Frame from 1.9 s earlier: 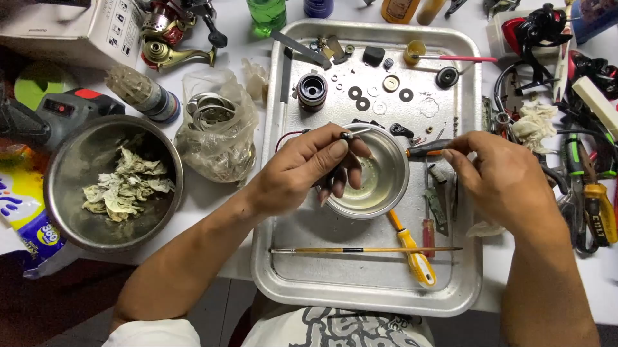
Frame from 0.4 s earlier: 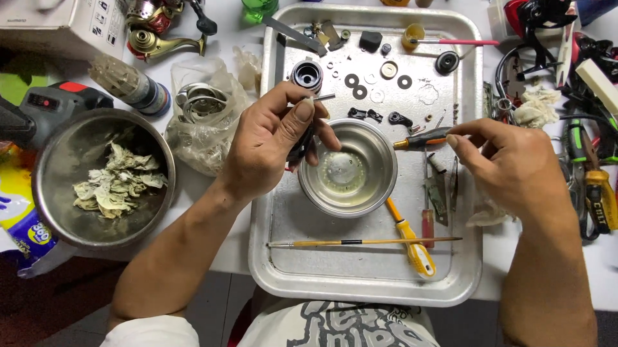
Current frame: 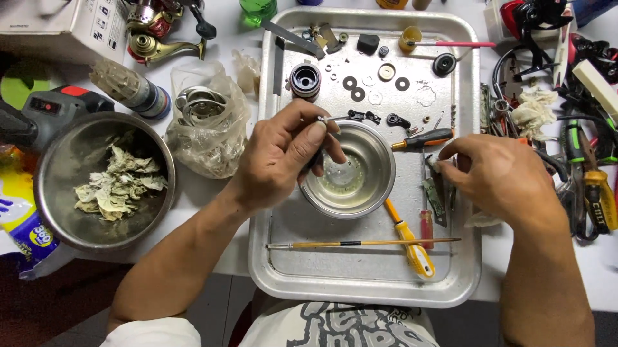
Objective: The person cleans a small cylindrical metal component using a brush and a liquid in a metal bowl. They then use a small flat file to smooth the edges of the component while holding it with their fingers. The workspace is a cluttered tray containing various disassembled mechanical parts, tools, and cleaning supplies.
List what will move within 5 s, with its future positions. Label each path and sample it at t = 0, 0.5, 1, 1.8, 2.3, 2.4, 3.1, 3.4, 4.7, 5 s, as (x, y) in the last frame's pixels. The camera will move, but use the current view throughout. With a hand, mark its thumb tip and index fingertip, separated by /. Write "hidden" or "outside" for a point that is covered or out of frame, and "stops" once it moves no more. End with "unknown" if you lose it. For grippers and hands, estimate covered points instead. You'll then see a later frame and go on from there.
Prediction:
black reel handle with metal shaft: (315, 154) (354, 178) (361, 191) (369, 198) (374, 205) (374, 206) (373, 206) (369, 201) (340, 204) (337, 215)
small black and silver cylindrical component: (434, 164) (420, 174) (397, 187) (382, 195) (384, 202) (384, 204) (389, 205) (391, 195) (384, 210) (384, 217)
left hand: (321, 132)/(334, 133) (365, 191)/(374, 176) (374, 201)/(380, 186) (372, 205)/(376, 196) (371, 209)/(370, 209) (370, 208)/(369, 210) (374, 216)/(374, 207) (371, 209)/(363, 203) (377, 222)/(383, 190) (382, 231)/(384, 202)
right hand: (435, 168)/(443, 158) (419, 184)/(428, 171) (398, 192)/(411, 184) (394, 197)/(391, 186) (397, 201)/(385, 194) (398, 203)/(385, 197) (401, 208)/(386, 196) (404, 197)/(394, 188) (401, 210)/(381, 212) (397, 215)/(383, 216)

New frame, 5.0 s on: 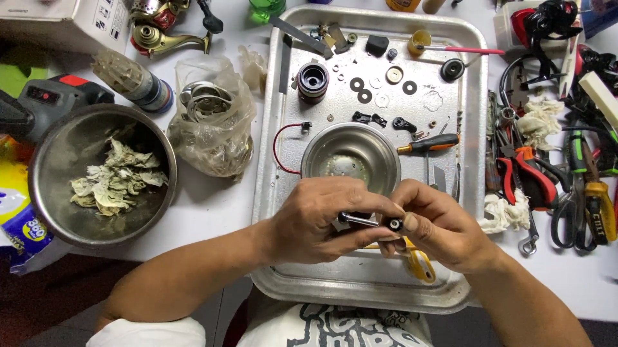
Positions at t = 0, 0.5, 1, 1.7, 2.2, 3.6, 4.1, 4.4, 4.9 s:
black reel handle with metal shaft: (346, 220) (339, 216) (339, 221) (340, 223) (339, 226) (329, 249) (330, 220) (336, 202) (334, 187)
small black and silver cylindrical component: (395, 224) (390, 223) (390, 229) (393, 231) (393, 236) (395, 251) (394, 230) (393, 214) (389, 200)
left hand: (391, 238)/(396, 209) (387, 236)/(395, 209) (388, 233)/(393, 213) (388, 243)/(392, 214) (386, 245)/(395, 222) (389, 248)/(403, 239) (387, 239)/(393, 215) (389, 226)/(393, 207) (382, 209)/(387, 200)
right hand: (407, 221)/(391, 222) (402, 227)/(385, 217) (400, 227)/(375, 220) (398, 232)/(379, 229) (400, 235)/(383, 242) (401, 237)/(387, 238) (398, 234)/(374, 235) (400, 222)/(375, 222) (387, 225)/(371, 215)

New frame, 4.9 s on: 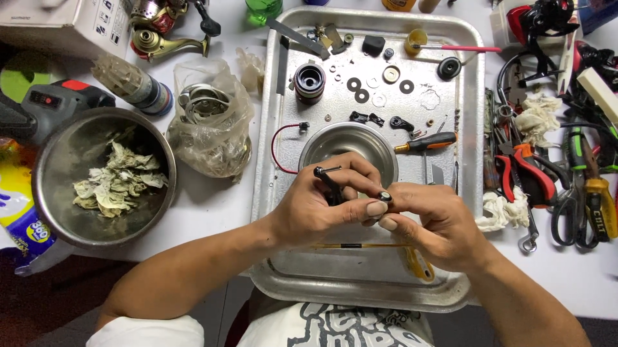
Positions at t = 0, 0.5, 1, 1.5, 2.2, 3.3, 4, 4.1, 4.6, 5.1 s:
black reel handle with metal shaft: (329, 186) (327, 182) (326, 189) (334, 218) (329, 202) (321, 178) (303, 155) (302, 152) (306, 153) (307, 160)
small black and silver cylindrical component: (384, 198) (381, 196) (380, 202) (390, 215) (379, 196) (374, 182) (353, 155) stops
small gray-brown sandpaper strip: (333, 38) (333, 38) (333, 38) (333, 38) (333, 38) (333, 38) (333, 38) (333, 38) (331, 34) (355, 29)
left hand: (377, 207)/(382, 198) (378, 207)/(381, 191) (381, 211)/(382, 197) (385, 217)/(390, 211) (377, 208)/(382, 187) (368, 191)/(375, 179) (353, 166)/(349, 148) (352, 163)/(348, 146) (356, 164)/(350, 146) (356, 169)/(350, 150)
right hand: (382, 223)/(366, 213) (381, 215)/(366, 217) (386, 220)/(378, 216) (396, 212)/(391, 217) (429, 181)/(419, 180) (397, 77)/(404, 74) (338, 24)/(343, 19) (335, 28)/(345, 25) (334, 41)/(341, 34) (354, 18)/(344, 16)

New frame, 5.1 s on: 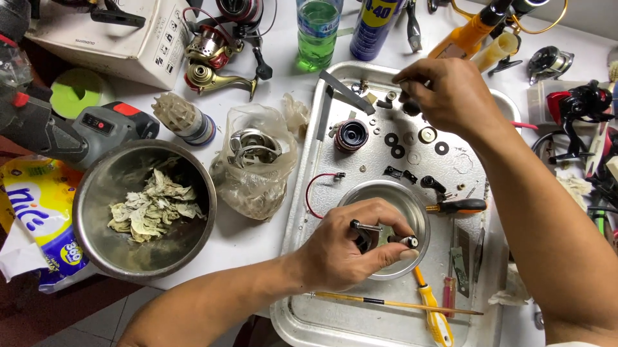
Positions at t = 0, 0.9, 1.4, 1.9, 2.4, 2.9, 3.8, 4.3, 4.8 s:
black reel handle with metal shaft: (361, 234) (352, 218) (371, 240) (379, 262) (366, 239) (369, 241) (326, 207) (328, 210) (258, 181)
small black and silver cylindrical component: (410, 242) (403, 223) (421, 251) (426, 265) (415, 252) (415, 246) (381, 197) (383, 202) (317, 161)
small gray-brown sandpaper strip: (406, 94) (491, 179) (484, 242) (429, 270) (417, 258) hidden hidden (375, 102) (375, 102)
black reel spool: (351, 136) (351, 136) (351, 136) (351, 136) (351, 136) (351, 136) (366, 126) (340, 131) (340, 131)
left hand: (411, 254)/(408, 234) (402, 237)/(399, 220) (420, 262)/(421, 245) (421, 275)/(424, 257) (418, 263)/(405, 250) (417, 258)/(411, 241) (379, 210)/(375, 193) (382, 215)/(378, 198) (312, 172)/(313, 157)
right hand: (408, 87)/(397, 82) (495, 163)/(480, 176) (513, 243)/(484, 191) (442, 280)/(468, 193) (436, 280)/(426, 275) (408, 89)/(413, 61) (357, 144)/(364, 124) (425, 173)/(435, 153) (465, 243)/(463, 223)

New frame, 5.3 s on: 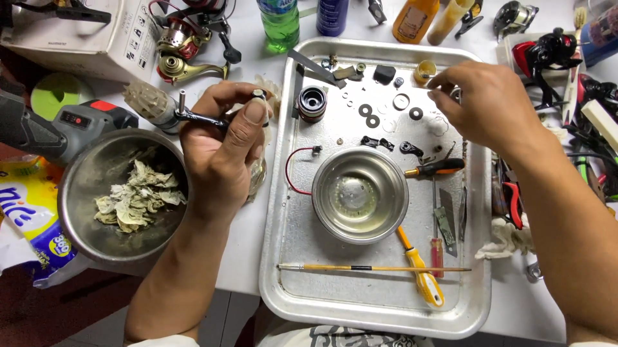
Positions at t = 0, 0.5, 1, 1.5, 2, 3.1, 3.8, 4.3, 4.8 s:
black reel handle with metal shaft: (201, 119) (209, 119) (207, 122) (208, 124) (211, 125) (223, 130) (272, 147) (334, 192) (354, 221)
small black and silver cylindrical component: (260, 95) (264, 97) (266, 100) (267, 100) (269, 102) (281, 108) (327, 135) (391, 199) (406, 225)
small yellow-backed abrasive piece: hidden hidden hidden hidden hidden hidden (383, 64) (417, 193) (413, 228)
long dark flat file strip: (316, 68) (316, 68) (316, 68) (316, 68) (316, 68) (315, 89) (351, 82) stops
left hand: (257, 109)/(254, 98) (265, 107)/(266, 102) (264, 111)/(264, 101) (266, 113)/(264, 103) (267, 114)/(266, 105) (281, 124)/(276, 112) (323, 148)/(327, 135) (389, 210)/(396, 193) (406, 235)/(406, 220)
right hand: (431, 93)/(433, 82) (372, 78)/(367, 65) (366, 65)/(372, 61) (349, 80)/(357, 76) (342, 73)/(334, 71) (343, 86)/(342, 73) (375, 74)/(384, 64) (422, 218)/(422, 190) (416, 237)/(415, 221)

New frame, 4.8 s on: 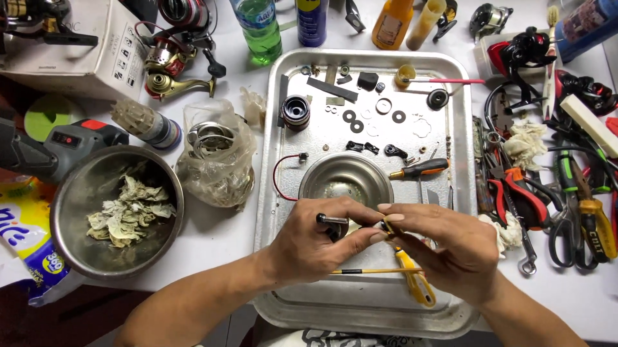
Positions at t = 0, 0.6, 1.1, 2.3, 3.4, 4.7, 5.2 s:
black reel handle with metal shaft: (331, 225) (322, 215) (324, 219) (321, 218) (323, 222) (306, 192) (313, 220)
small black and silver cylindrical component: (381, 227) (372, 217) (373, 220) (369, 217) (373, 226) (355, 203) (329, 235)
small yellow-backed abrasive piece: (388, 228) (378, 216) (378, 220) (375, 218) (377, 225) (407, 212) (380, 247)
small steel bowl of cleaning liquid: (346, 199) (346, 199) (346, 199) (346, 199) (346, 199) (346, 199) (342, 183)
left hand: (382, 236)/(382, 222) (372, 225)/(374, 214) (372, 225)/(374, 216) (369, 223)/(371, 212) (371, 233)/(376, 223) (349, 213)/(356, 207) (325, 239)/(316, 239)
right hand: (394, 238)/(391, 222) (388, 228)/(380, 208) (398, 231)/(382, 213) (384, 233)/(378, 206) (375, 246)/(379, 213) (418, 218)/(419, 214) (392, 247)/(377, 234)

